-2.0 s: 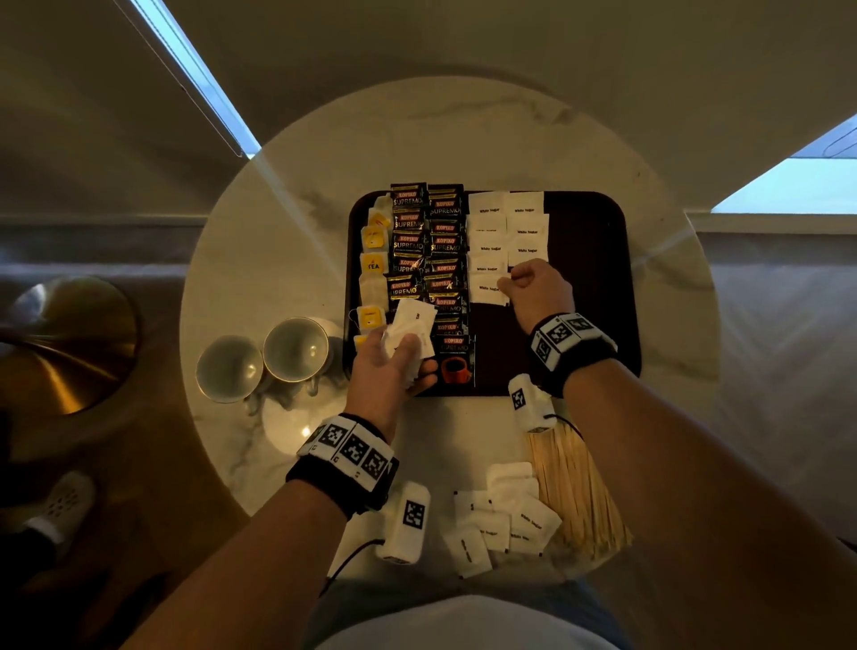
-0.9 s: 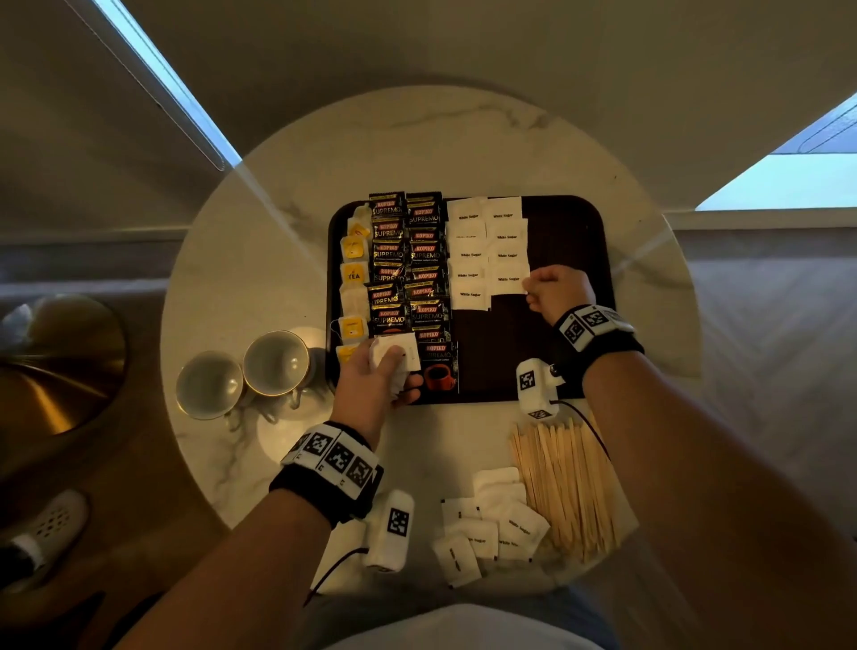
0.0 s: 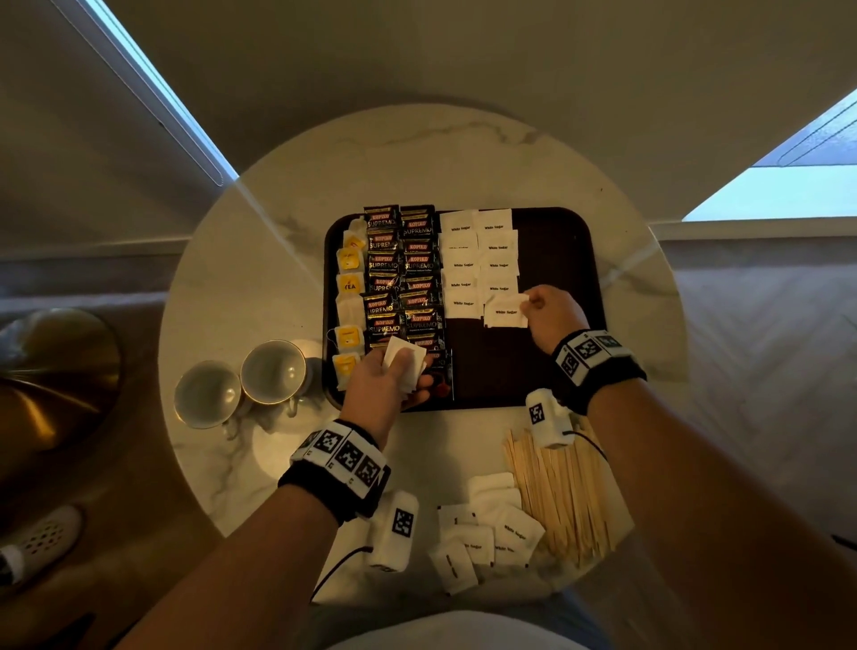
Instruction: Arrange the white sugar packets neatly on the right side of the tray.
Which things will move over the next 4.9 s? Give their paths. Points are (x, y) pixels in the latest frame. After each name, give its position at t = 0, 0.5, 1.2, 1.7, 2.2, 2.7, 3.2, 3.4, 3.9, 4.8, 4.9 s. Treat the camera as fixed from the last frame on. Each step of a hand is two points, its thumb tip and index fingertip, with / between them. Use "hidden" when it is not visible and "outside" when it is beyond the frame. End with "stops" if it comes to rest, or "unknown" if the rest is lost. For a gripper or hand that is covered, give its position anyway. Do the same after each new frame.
white sugar packet: (404, 359) (426, 353) (470, 328) stops
white sugar packet: hidden hidden (401, 365) (442, 361) (504, 331) (505, 321) stops
white sugar packet: hidden hidden hidden hidden hidden hidden hidden hidden (471, 459) (443, 368) (448, 365)
left hand: (406, 349)/(413, 345) (432, 347)/(422, 344) (401, 358)/(400, 348) (428, 349)/(433, 349) (421, 363)/(435, 371) (454, 499)/(449, 479) (448, 536)/(451, 485) (423, 509)/(424, 481) (385, 444)/(381, 427) (426, 355)/(433, 337) (423, 356)/(431, 338)
right hand: (527, 300)/(524, 296) (486, 293)/(493, 294) (491, 317)/(489, 315) (450, 348)/(452, 344) (523, 323)/(523, 317) (502, 405)/(507, 393) (493, 511)/(489, 473) (483, 495)/(481, 482) (467, 438)/(460, 433) (453, 364)/(447, 344) (458, 356)/(456, 343)

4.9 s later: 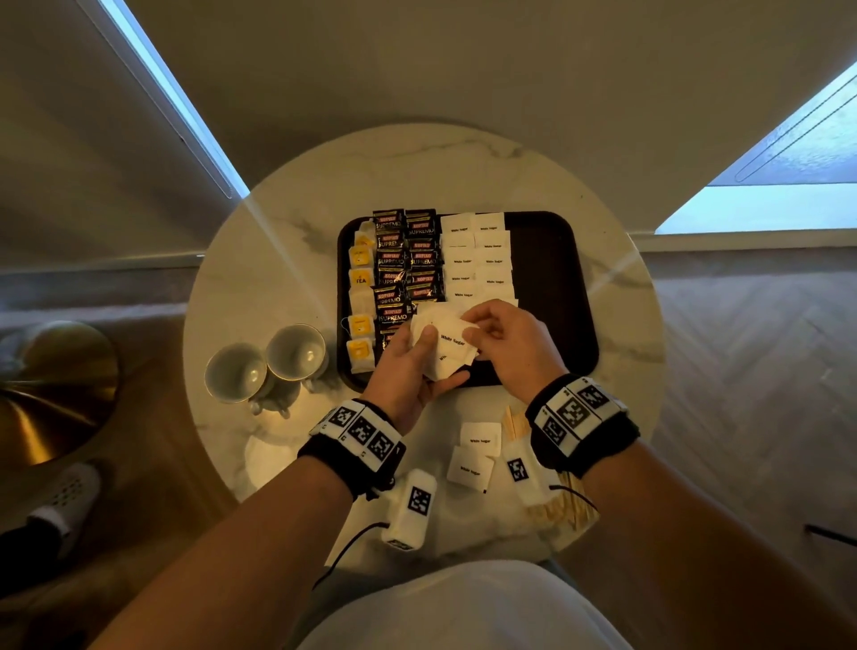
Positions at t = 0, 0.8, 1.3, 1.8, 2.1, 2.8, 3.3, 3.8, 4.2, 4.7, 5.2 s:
white sugar packet: (455, 340) (488, 337) (471, 336) (470, 334) stops
white sugar packet: hidden (409, 359) (400, 368) (442, 349) (454, 353) (507, 333) (507, 328) stops
white sugar packet: hidden (394, 332) (386, 343) (432, 323) (432, 329) (413, 342) (457, 341) (476, 347) stops
white sugar packet: hidden hidden hidden hidden hidden hidden (417, 338) (404, 353) (437, 346) (505, 332) (508, 344)
left hand: (434, 330)/(440, 317) (387, 342)/(386, 330) (382, 355)/(380, 341) (421, 334)/(423, 319) (421, 339)/(418, 324) (399, 351)/(397, 339) (420, 345)/(422, 333) (401, 358)/(400, 349) (433, 358)/(434, 344) (421, 358)/(424, 348) (417, 367)/(424, 355)
right hand: (465, 329)/(462, 318) (507, 324)/(505, 323) (485, 322)/(488, 321) (450, 338)/(454, 327) (469, 339)/(464, 330) (522, 323)/(530, 320) (474, 332)/(471, 329) (497, 339)/(494, 337) (463, 328)/(467, 331) (517, 332)/(515, 329) (524, 343)/(527, 342)

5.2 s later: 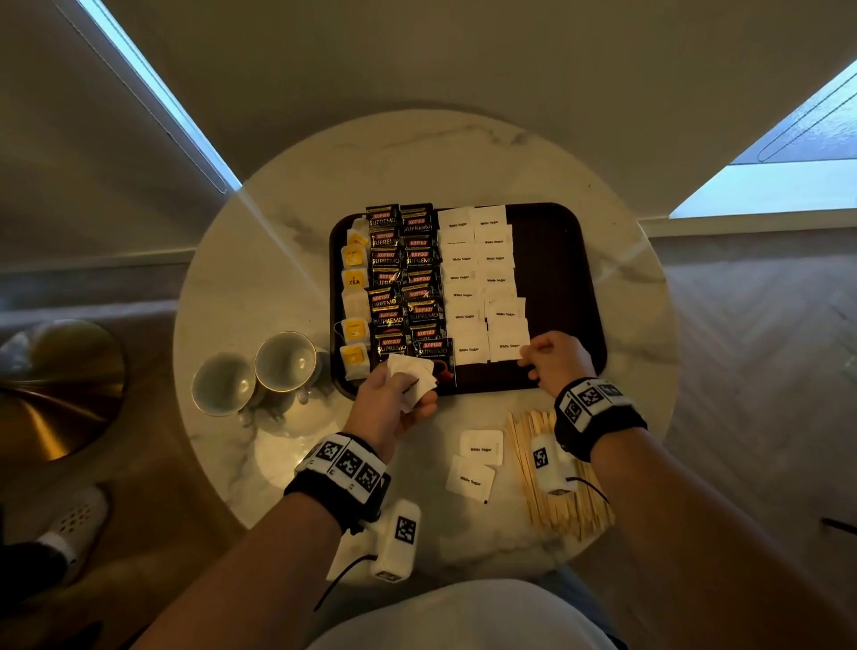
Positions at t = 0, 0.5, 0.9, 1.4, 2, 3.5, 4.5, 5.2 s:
white sugar packet: (412, 374) (441, 365) (481, 360) (477, 361) (472, 363) (472, 363) hidden hidden
white sugar packet: hidden (417, 363) (403, 377) (454, 365) (510, 356) (509, 353) hidden hidden
white sugar packet: (470, 480) (470, 480) (470, 480) (470, 480) (470, 480) (464, 398) (484, 369) (478, 368)
white sugar packet: (481, 448) (481, 448) (481, 448) (481, 448) (481, 448) (514, 383) (512, 364) (515, 365)
left hand: (411, 375)/(418, 362) (438, 361)/(437, 357) (396, 366)/(404, 366) (436, 360)/(439, 362) (438, 384)/(443, 390) (451, 391)/(454, 376) (485, 370)/(479, 333) (503, 342)/(492, 304)
right hand: (525, 346)/(529, 344) (451, 360)/(456, 357) (501, 350)/(502, 347) (467, 348)/(474, 348) (527, 348)/(534, 343) (528, 365)/(518, 364) (519, 342)/(535, 323) (511, 307)/(522, 300)

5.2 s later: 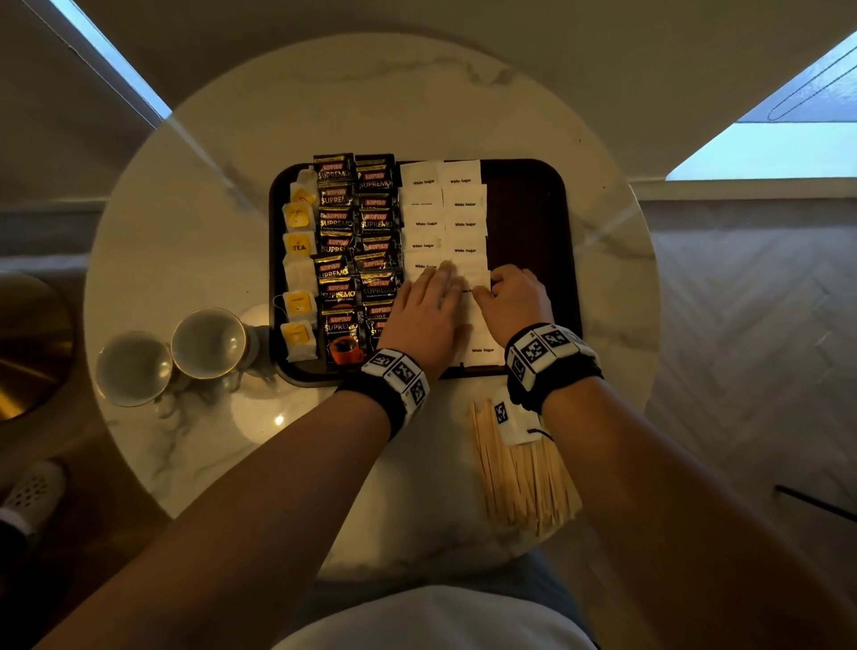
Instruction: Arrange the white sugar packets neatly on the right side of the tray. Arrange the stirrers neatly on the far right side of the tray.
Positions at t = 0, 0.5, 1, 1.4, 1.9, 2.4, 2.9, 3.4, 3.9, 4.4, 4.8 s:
bundle of wooden stirrers: (538, 476) (538, 476) (538, 476) (538, 476) (538, 476) (474, 449) (438, 438) (451, 452) (450, 456) (429, 444) (420, 431)
left hand: (468, 323)/(459, 279) (478, 266)/(458, 214) (466, 280)/(458, 239) (449, 348)/(465, 316) (475, 400)/(463, 392) (455, 437)/(437, 430) (411, 443)/(392, 421) (407, 439)/(389, 418) (414, 417)/(412, 435) (451, 401)/(458, 395) (444, 403)/(457, 391)
right hand: (479, 283)/(493, 274) (489, 207)/(493, 199) (506, 240)/(502, 232) (490, 337)/(498, 325) (522, 387)/(537, 373) (467, 447)/(494, 436) (435, 456)/(455, 446) (448, 449)/(463, 446) (454, 446)/(458, 430) (427, 423)/(431, 406) (400, 443)/(429, 404)

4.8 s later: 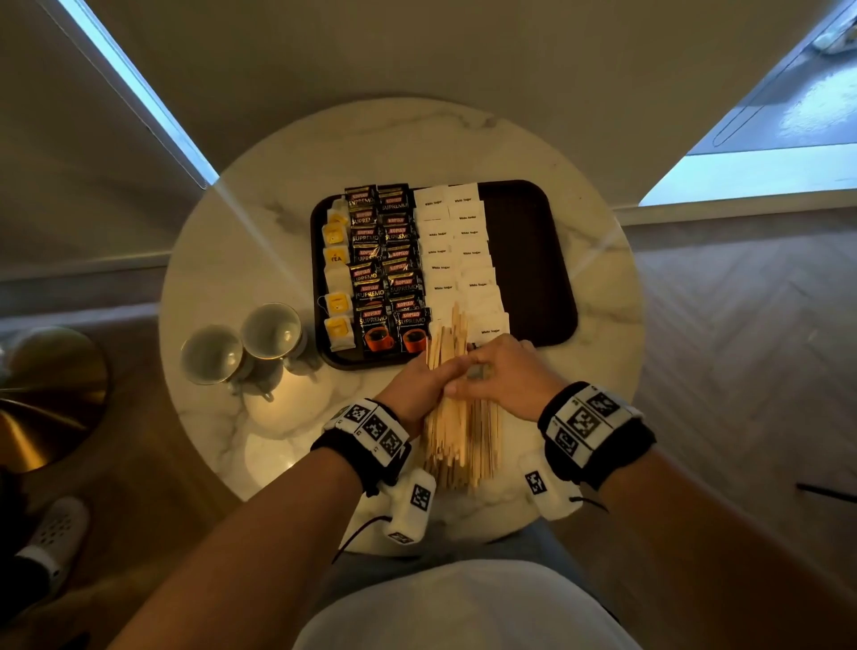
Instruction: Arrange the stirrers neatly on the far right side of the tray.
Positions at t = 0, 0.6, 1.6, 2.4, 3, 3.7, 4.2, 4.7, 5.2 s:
bundle of wooden stirrers: (451, 382) (469, 376) (406, 278) (527, 245) (531, 235) (529, 246) stops
bundle of wooden stirrers: (469, 449) (469, 449) (469, 449) (469, 449) (469, 449) (469, 449) (457, 433) (450, 391) (461, 392)
left hand: (469, 358)/(478, 353) (504, 373)/(494, 375) (431, 248)/(426, 252) (569, 217)/(546, 245) (533, 235)/(527, 232) (511, 309)/(516, 304) (457, 429)/(422, 402) (445, 408)/(434, 385) (445, 400)/(439, 388)
right hand: (437, 385)/(455, 369) (465, 274)/(451, 305) (429, 377)/(424, 382) (539, 267)/(537, 254) (553, 246)/(551, 246) (517, 313)/(525, 318) (461, 402)/(489, 425) (454, 410)/(445, 418) (476, 405)/(478, 409)

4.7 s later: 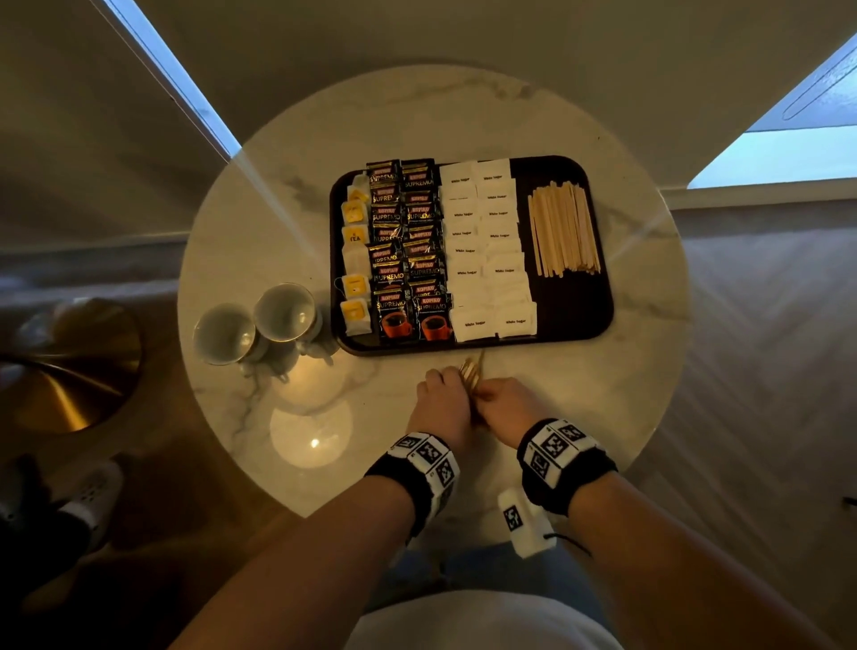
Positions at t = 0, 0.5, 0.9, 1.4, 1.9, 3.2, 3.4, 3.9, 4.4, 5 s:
bundle of wooden stirrers: (470, 382) (483, 383) (447, 365) (398, 358) (397, 364) (434, 335) (426, 328) (479, 336) (398, 308) (426, 292)
left hand: (463, 401)/(452, 375) (463, 392)/(459, 378) (460, 379)/(453, 365) (415, 361)/(412, 356) (419, 345)/(413, 359) (457, 298)/(459, 318) (452, 297)/(452, 320) (510, 348)/(497, 339) (419, 243)/(413, 266) (444, 238)/(441, 254)
right hand: (473, 403)/(463, 411) (496, 399)/(499, 404) (496, 411)/(500, 405) (477, 436)/(471, 403) (491, 427)/(483, 417) (446, 348)/(453, 339) (450, 334)/(452, 334) (456, 258)/(448, 285) (461, 332)/(462, 349) (435, 408)/(426, 390)

